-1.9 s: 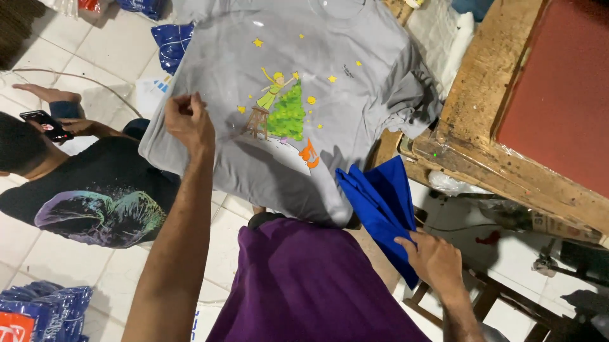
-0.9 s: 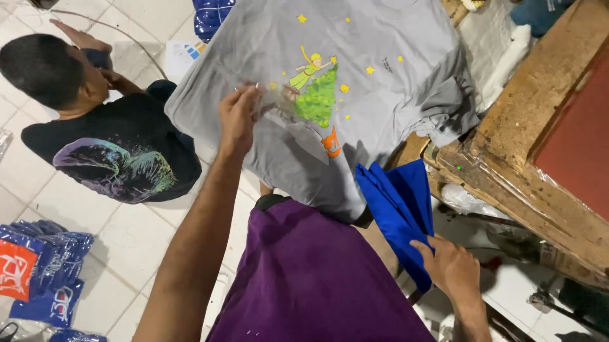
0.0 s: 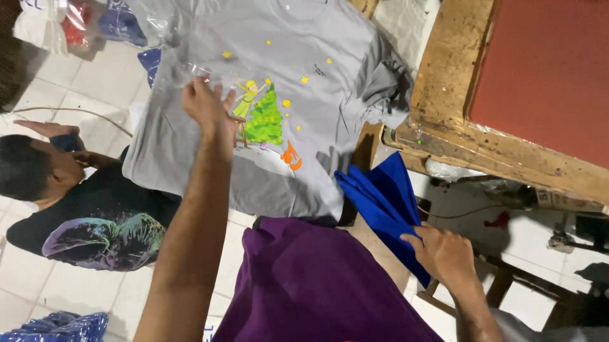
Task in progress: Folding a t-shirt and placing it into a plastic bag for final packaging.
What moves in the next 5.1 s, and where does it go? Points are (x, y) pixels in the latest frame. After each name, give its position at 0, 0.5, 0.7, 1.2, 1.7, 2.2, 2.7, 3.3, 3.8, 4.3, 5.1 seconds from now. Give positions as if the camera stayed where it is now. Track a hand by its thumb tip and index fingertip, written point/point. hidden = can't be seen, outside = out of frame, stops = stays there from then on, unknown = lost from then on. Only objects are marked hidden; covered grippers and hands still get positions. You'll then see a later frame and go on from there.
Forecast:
folded blue t-shirt: (387, 209) (364, 191) (357, 191) (295, 192) (305, 149) (282, 135) (260, 115) (220, 100) (218, 88) (219, 100) (231, 113)
clear plastic bag: (186, 38) (219, 68) (202, 78) (247, 81) (248, 85) (212, 113) (228, 108) (197, 82) (194, 76) (199, 85) (222, 101)
left hand: (194, 78)/(203, 77) (224, 123)/(220, 106) (188, 117)/(171, 119) (214, 83)/(214, 81) (214, 136)/(220, 130) (281, 147)/(288, 133) (276, 180)/(283, 166) (249, 160)/(252, 148) (244, 162)/(253, 152) (239, 173)/(247, 172) (223, 65)/(231, 47)
right hand: (401, 235)/(417, 241) (391, 228)/(397, 228) (383, 228)/(391, 226) (358, 217)/(348, 203) (357, 181)/(359, 171) (326, 183)/(326, 179) (294, 163)/(294, 150) (251, 145)/(250, 131) (235, 141)/(240, 127) (185, 126)/(172, 104) (214, 118)/(229, 89)

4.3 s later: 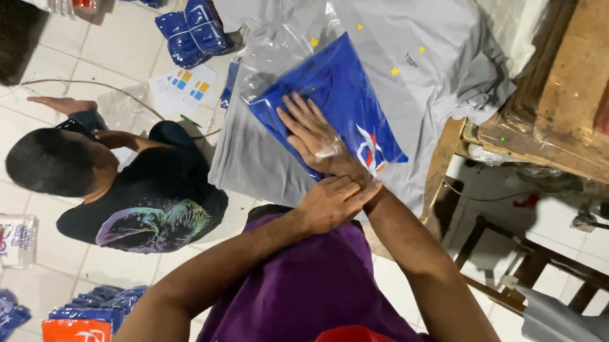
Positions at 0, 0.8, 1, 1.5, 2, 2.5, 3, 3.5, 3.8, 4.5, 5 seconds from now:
folded blue t-shirt: (328, 109) (333, 121) (334, 120) (339, 112) (340, 113) (334, 116) (392, 147) (567, 98) (501, 124) (419, 112) (345, 160)
clear plastic bag: (314, 95) (324, 106) (328, 108) (332, 100) (330, 101) (330, 104) (386, 146) (576, 118) (511, 140) (423, 105) (341, 143)
left hand: (364, 197)/(370, 195) (330, 67)/(341, 46) (333, 63)/(340, 37) (339, 69)/(341, 35) (343, 70)/(345, 36) (352, 132)/(361, 98) (412, 123)/(427, 129) (532, 94)/(512, 63) (443, 124)/(430, 124) (359, 191)/(370, 169) (298, 211)/(299, 215)
right hand: (288, 138)/(276, 113) (313, 126)/(329, 92) (315, 125)/(329, 93) (323, 118)/(336, 88) (354, 133)/(375, 114) (395, 140)/(411, 131) (437, 143)/(450, 137) outside outside (537, 161)/(530, 156) (373, 126)/(391, 99)

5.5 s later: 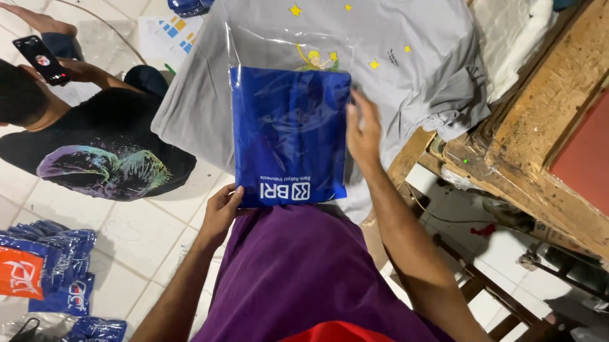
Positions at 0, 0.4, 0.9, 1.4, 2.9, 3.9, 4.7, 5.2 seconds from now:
folded blue t-shirt: (290, 137) (293, 138) (295, 142) (294, 149) (328, 93) (347, 107) (349, 109) (324, 85)
clear plastic bag: (289, 118) (293, 121) (295, 125) (294, 138) (322, 106) (344, 111) (346, 118) (319, 95)
left hand: (244, 186)/(250, 187) (243, 193)/(251, 195) (244, 197)/(248, 198) (228, 187)/(220, 162) (244, 155)/(232, 140) (309, 49)/(306, 50) (297, 15)/(271, 48) (263, 127)/(259, 137)
right hand: (347, 113)/(350, 99) (342, 188)/(349, 183) (348, 186)/(346, 190) (379, 175)/(378, 163) (366, 174)/(368, 174) (394, 128)/(409, 113) (422, 111)/(433, 92) (345, 167)/(346, 167)

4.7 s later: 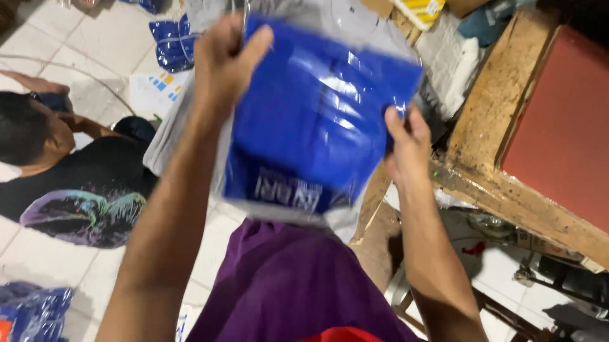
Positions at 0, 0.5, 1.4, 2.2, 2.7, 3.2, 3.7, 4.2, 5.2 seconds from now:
folded blue t-shirt: (319, 116) (301, 108) (303, 125) (312, 121) (302, 124) (300, 120) (298, 115) (303, 114) (339, 84)
clear plastic bag: (317, 123) (297, 117) (299, 137) (307, 131) (297, 132) (296, 129) (294, 127) (300, 124) (337, 102)
left hand: (268, 42)/(249, 69) (248, 149)/(245, 159) (284, 183)/(280, 169) (294, 197)/(302, 187) (292, 205)/(306, 177) (283, 205)/(297, 174) (242, 192)/(251, 185) (248, 161)/(239, 161) (247, 92)/(240, 50)
right hand: (383, 117)/(391, 102) (327, 181)/(329, 182) (334, 196)/(339, 191) (317, 202)/(318, 182) (307, 202)/(325, 179) (301, 202)/(317, 177) (333, 191)/(334, 197) (328, 187)/(326, 193) (435, 162)/(429, 170)

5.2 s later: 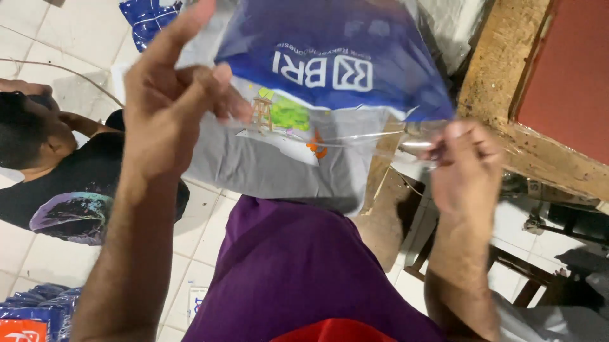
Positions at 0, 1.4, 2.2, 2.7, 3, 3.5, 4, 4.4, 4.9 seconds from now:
folded blue t-shirt: (333, 52) (300, 95) (302, 100) (301, 108) (301, 114) (301, 108) (304, 103) stops
clear plastic bag: (333, 74) (297, 108) (298, 112) (298, 120) (299, 124) (299, 119) (303, 111) (303, 108) (306, 105)
left hand: (230, 74)/(215, 26) (237, 156)/(235, 159) (234, 162)/(237, 166) (227, 165)/(227, 166) (232, 160)/(237, 144) (237, 163)/(237, 164) (238, 158)/(239, 161) (242, 147)/(238, 148) (247, 129)/(240, 137)
right hand: (446, 129)/(440, 138) (279, 143)/(285, 117) (244, 172)/(242, 170) (445, 269)/(441, 265) (364, 191)/(364, 185) (342, 174)/(341, 174) (344, 172)/(339, 172) (349, 172)/(345, 174) (344, 157)/(343, 166)

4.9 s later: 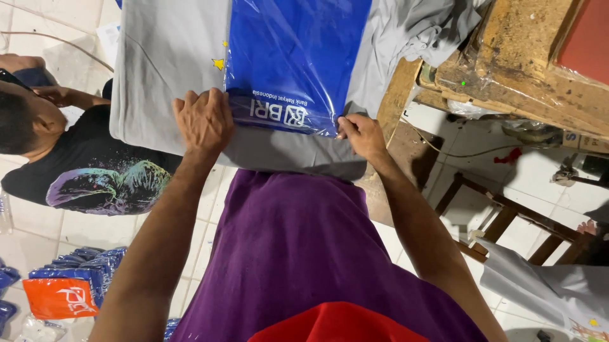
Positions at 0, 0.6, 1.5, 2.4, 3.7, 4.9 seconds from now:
folded blue t-shirt: (293, 59) (294, 60) (256, 15) (240, 18) (244, 32) (262, 64)
clear plastic bag: (293, 60) (294, 60) (256, 15) (240, 17) (244, 32) (262, 64)
left hand: (226, 95)/(220, 104) (283, 132)/(256, 86) outside (237, 16)/outside (244, 33)/outside (223, 85)/(216, 79)
right hand: (342, 119)/(341, 130) (333, 149)/(333, 126) (346, 74)/(355, 57) (254, 18)/outside (256, 52)/(246, 8) (314, 82)/(318, 68)

